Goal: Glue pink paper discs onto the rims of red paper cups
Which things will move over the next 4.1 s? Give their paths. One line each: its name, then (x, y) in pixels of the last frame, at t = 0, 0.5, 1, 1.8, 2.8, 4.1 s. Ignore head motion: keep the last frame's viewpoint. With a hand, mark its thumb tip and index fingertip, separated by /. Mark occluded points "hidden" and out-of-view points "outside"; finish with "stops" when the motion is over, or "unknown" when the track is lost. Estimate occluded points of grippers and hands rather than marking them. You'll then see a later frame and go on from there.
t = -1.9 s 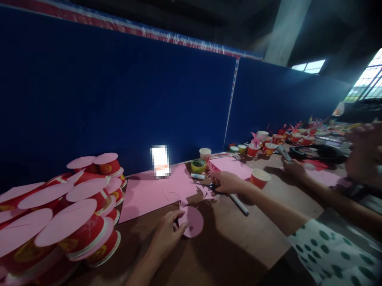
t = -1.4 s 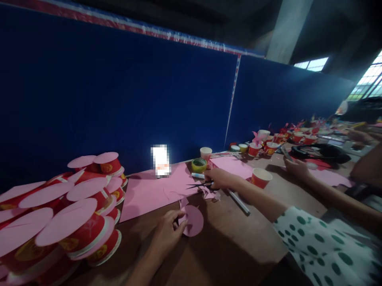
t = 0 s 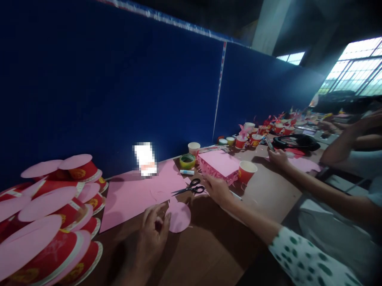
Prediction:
red paper cup with white strips: (194, 148) (194, 148) (193, 142) (190, 132) (141, 211) (146, 208)
left hand: (168, 214)/(166, 205) (168, 214)/(168, 208) (168, 213)/(169, 210) (166, 213)/(167, 209) (130, 209)/(139, 199) (140, 206)/(146, 197)
right hand: (204, 182)/(204, 182) (204, 155)/(201, 153) unknown

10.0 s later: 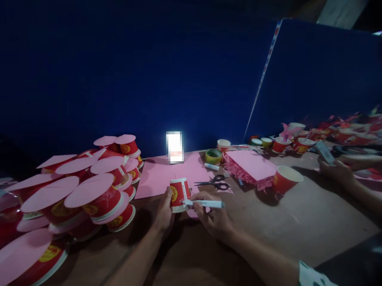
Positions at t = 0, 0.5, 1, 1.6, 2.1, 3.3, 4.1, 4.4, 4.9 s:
right hand: (196, 203)/(192, 205) (196, 202)/(192, 204) (198, 199)/(197, 205) (200, 196)/(197, 203) (199, 197)/(196, 202) stops

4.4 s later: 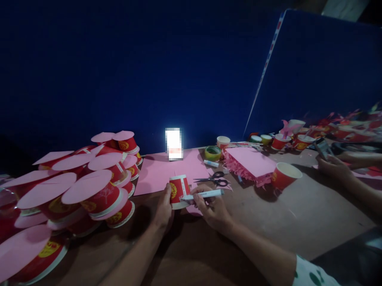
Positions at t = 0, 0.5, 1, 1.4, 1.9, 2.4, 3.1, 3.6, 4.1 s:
right hand: (195, 195)/(191, 197) (195, 194)/(192, 198) (194, 195)/(191, 198) (196, 193)/(193, 196) (197, 190)/(195, 195) stops

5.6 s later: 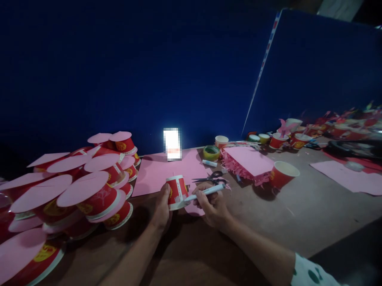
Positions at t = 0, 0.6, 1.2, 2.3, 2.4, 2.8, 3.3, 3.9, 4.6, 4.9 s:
right hand: (197, 191)/(195, 196) (195, 191)/(192, 195) (195, 191)/(193, 195) (199, 185)/(197, 191) (198, 188)/(195, 192) (200, 187)/(197, 192) (195, 197)/(190, 196) (194, 195)/(190, 196) (192, 200)/(188, 202) (200, 191)/(196, 191)

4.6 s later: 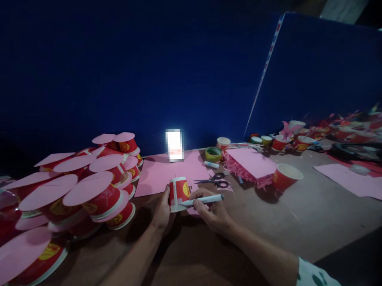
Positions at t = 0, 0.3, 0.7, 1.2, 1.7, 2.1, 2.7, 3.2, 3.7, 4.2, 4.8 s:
red paper cup with white strips: (180, 194) (182, 196) (184, 197) (184, 198) (182, 197) (183, 197) (183, 197) (181, 193) (184, 194) (187, 196) (188, 196)
white glue pen: (204, 200) (212, 193) (210, 196) (210, 194) (211, 193) (211, 191) (211, 192) (211, 197) (207, 201) (208, 200) (210, 198)
right hand: (194, 202)/(191, 203) (203, 193)/(199, 193) (200, 195)/(196, 193) (201, 194)/(197, 192) (203, 191)/(199, 194) (203, 190)/(199, 191) (202, 191)/(199, 193) (203, 195)/(199, 194) (198, 199)/(194, 196) (199, 198)/(194, 198) (202, 195)/(197, 194)

